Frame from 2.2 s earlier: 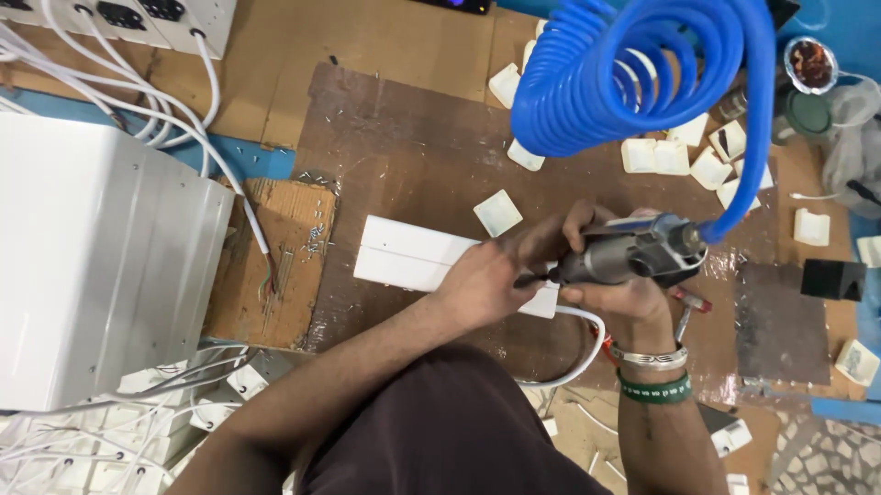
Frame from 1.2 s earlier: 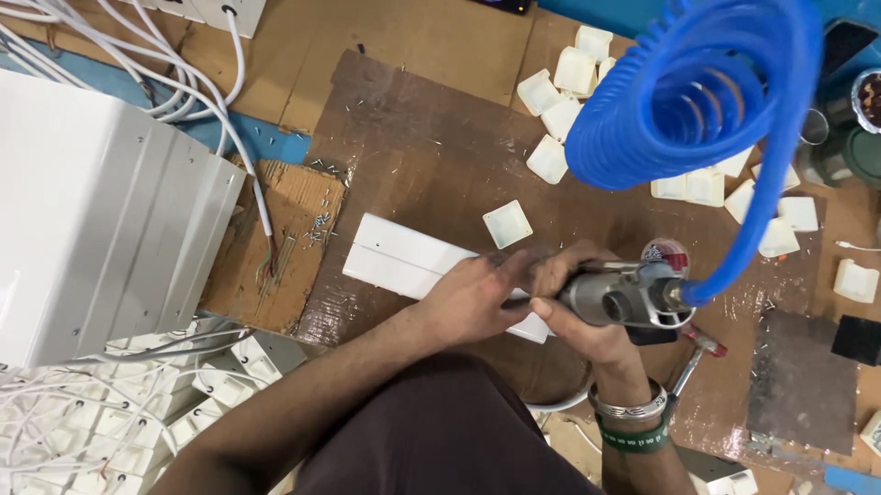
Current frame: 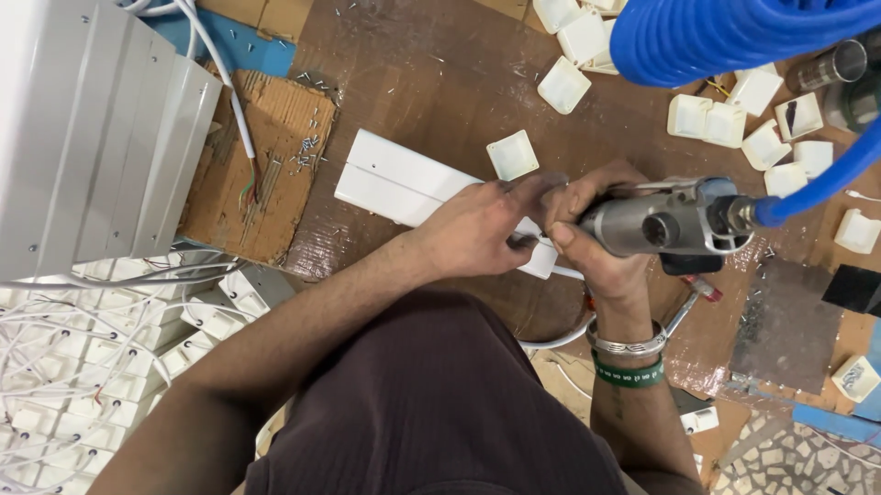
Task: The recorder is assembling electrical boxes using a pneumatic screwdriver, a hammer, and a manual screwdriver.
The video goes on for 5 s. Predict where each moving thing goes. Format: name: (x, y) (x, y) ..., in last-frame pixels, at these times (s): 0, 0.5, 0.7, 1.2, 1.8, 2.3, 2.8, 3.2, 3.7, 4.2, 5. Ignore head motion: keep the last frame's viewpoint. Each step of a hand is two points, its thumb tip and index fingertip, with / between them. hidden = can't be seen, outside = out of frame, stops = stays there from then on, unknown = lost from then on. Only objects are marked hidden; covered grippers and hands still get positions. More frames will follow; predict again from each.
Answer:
silver pneumatic screwdriver with blue coiled hose: (654, 226) (655, 236) (662, 227) (663, 218) (764, 216) (732, 267) (710, 277) (685, 254) (647, 227) (524, 147) (484, 125)
small metal screw: hidden hidden hidden hidden hidden (422, 232) (456, 220) (448, 217) (442, 229) (380, 194) (374, 179)
left hand: (527, 249)/(555, 174) (528, 253)/(557, 177) (528, 249)/(555, 172) (258, 166)/(246, 143) (296, 181)/(294, 172) (403, 228)/(423, 222) (433, 228)/(450, 221) (427, 225)/(451, 213) (425, 233)/(444, 224) (409, 209)/(375, 142) (434, 206)/(400, 137)
right hand: (553, 228)/(580, 203) (550, 235)/(581, 213) (560, 225)/(583, 206) (570, 220)/(593, 209) (654, 208)/(679, 190) (649, 234)/(653, 202) (622, 263)/(632, 199) (590, 238)/(596, 196) (562, 229)/(558, 190) (432, 155)/(451, 118) (393, 140)/(417, 95)

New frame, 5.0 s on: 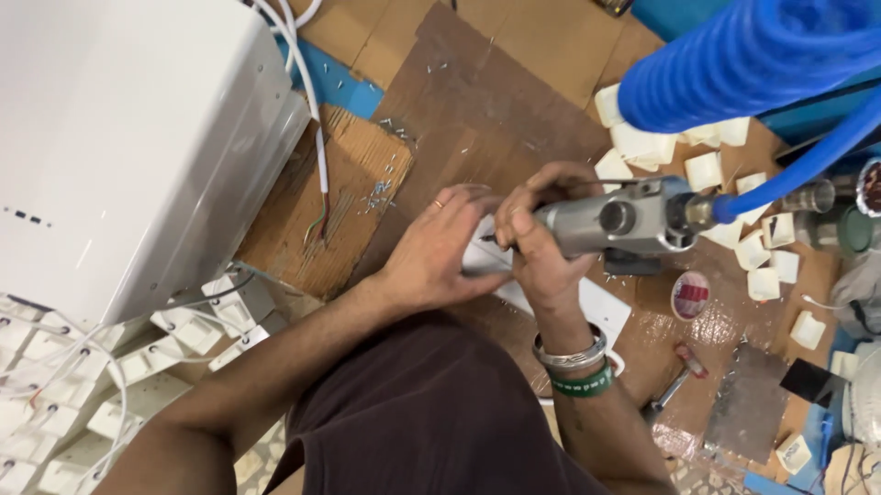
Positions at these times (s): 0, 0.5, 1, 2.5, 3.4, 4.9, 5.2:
silver pneumatic screwdriver with blue coiled hose: (606, 224) (621, 227) (626, 233) (614, 209) (660, 198) (696, 257) (694, 246)
left hand: (503, 265)/(497, 200) (498, 246)/(485, 227) (493, 241)/(479, 224) (494, 237)/(482, 221) (491, 238)/(484, 223) (373, 297)/(372, 292) (360, 208)/(354, 204)
right hand: (517, 211)/(544, 178) (526, 212)/(552, 183) (523, 211)/(557, 189) (515, 201)/(548, 180) (564, 192)/(591, 151) (669, 236)/(667, 196) (665, 229)/(656, 201)

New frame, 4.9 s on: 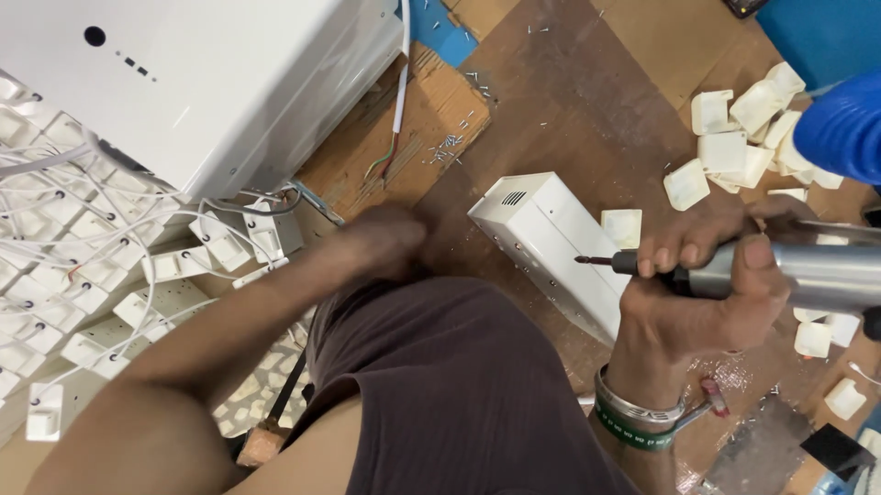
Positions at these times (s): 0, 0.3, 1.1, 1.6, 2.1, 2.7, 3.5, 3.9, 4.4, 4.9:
silver pneumatic screwdriver with blue coiled hose: (785, 275) (785, 264) (860, 318) outside (877, 460) (869, 444) (773, 332) (750, 281) (720, 284) (706, 290)
small metal screw: hidden hidden (457, 151) (529, 243) (569, 321) (565, 319) (546, 284) (557, 261) stops
left hand: (407, 254)/(406, 249) (418, 160)/(412, 157) (455, 161)/(451, 157) (508, 241)/(523, 230) (556, 326)/(569, 312) (551, 312)/(567, 307) (522, 295)/(558, 245) (529, 270)/(569, 211) (537, 274)/(566, 214) (544, 268)/(557, 201)
right hand: (762, 246)/(766, 205) (758, 239)/(751, 209) (787, 284)/(761, 251) (810, 367)/(802, 308) (804, 417)/(786, 360) (803, 404)/(778, 346) (682, 296)/(720, 239) (662, 247)/(683, 214) (630, 250)/(660, 217) (597, 239)/(646, 235)

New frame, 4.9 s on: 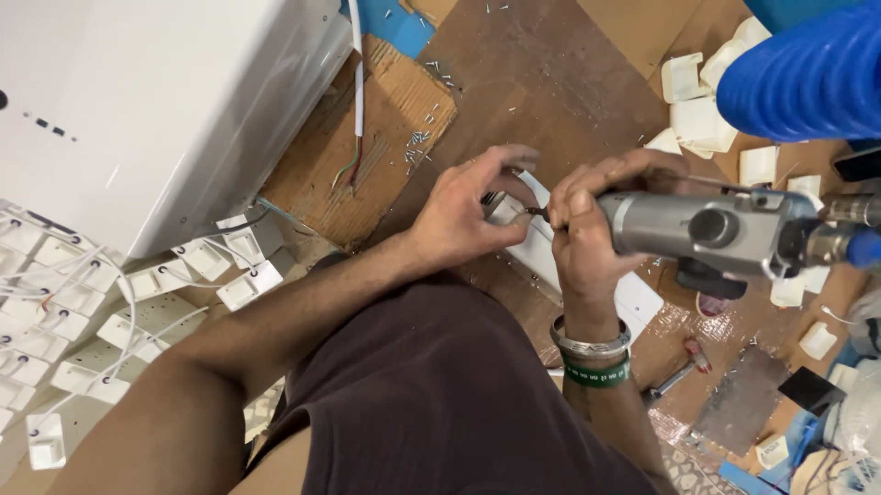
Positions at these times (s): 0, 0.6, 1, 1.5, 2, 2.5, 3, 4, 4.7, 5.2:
silver pneumatic screwdriver with blue coiled hose: (681, 227) (687, 214) (686, 218) (684, 211) (677, 216) (694, 201) (690, 211) (686, 208) (640, 176) (634, 171)
left hand: (524, 224)/(531, 154) (522, 220)/(524, 136) (521, 220)/(522, 136) (523, 221)/(523, 139) (523, 220)/(523, 140) (524, 219)/(523, 140) (525, 220)/(525, 140) (527, 222)/(529, 142) (520, 217)/(523, 169) (467, 157)/(471, 121)
right hand: (573, 187)/(620, 178) (576, 179)/(630, 163) (576, 181)/(626, 171) (574, 179)/(622, 164) (572, 179)/(617, 170) (585, 175)/(634, 160) (578, 180)/(627, 170) (577, 178)/(626, 163) (593, 202)/(624, 173) (601, 183)/(656, 135)

